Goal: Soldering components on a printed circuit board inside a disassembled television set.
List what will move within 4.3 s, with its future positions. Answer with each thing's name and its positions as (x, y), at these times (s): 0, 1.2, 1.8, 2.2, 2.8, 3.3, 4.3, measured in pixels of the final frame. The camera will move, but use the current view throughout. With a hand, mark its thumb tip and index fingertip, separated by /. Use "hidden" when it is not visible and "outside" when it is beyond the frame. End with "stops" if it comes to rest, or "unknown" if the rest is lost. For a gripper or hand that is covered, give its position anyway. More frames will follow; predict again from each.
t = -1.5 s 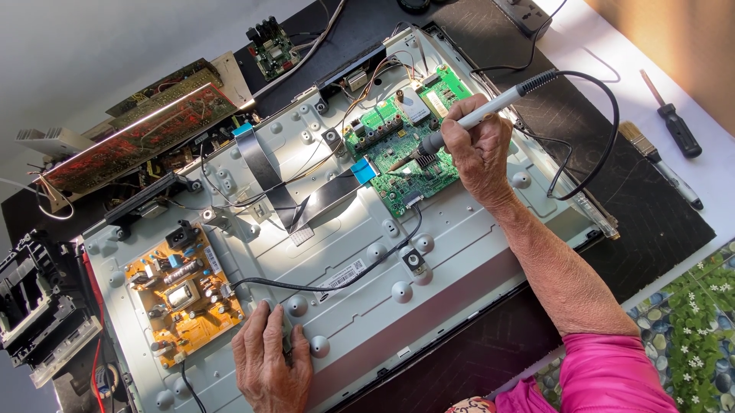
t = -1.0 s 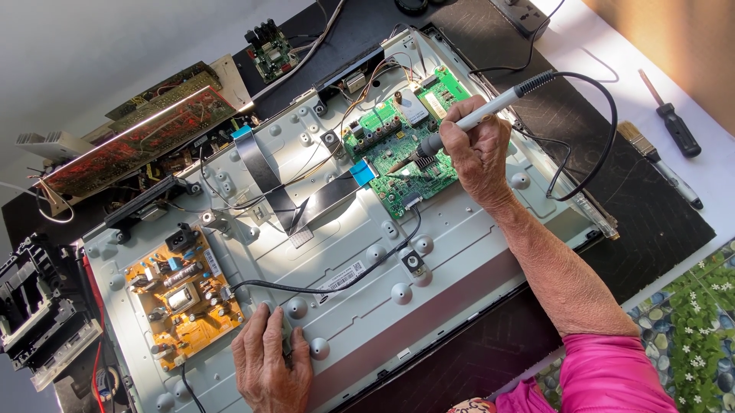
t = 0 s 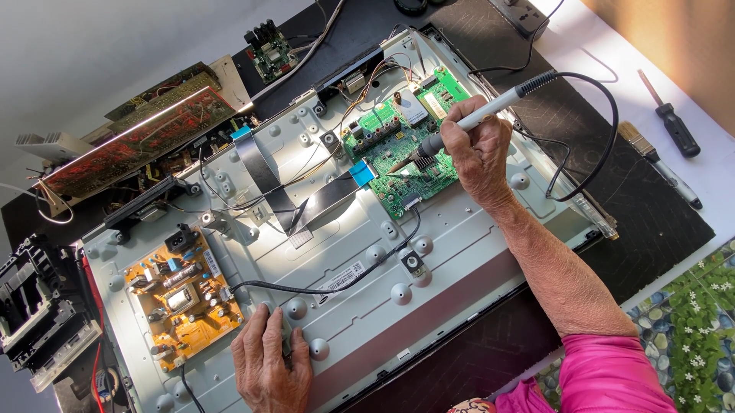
gray and white soldering iron: (472, 118) (472, 118) (469, 118) (470, 118) (469, 118) (468, 119) (455, 130)
left hand: (293, 325)/(278, 310) (293, 325)/(279, 310) (292, 326)/(279, 311) (292, 326)/(279, 311) (293, 325)/(280, 310) (291, 327)/(278, 312) (275, 327)/(261, 310)

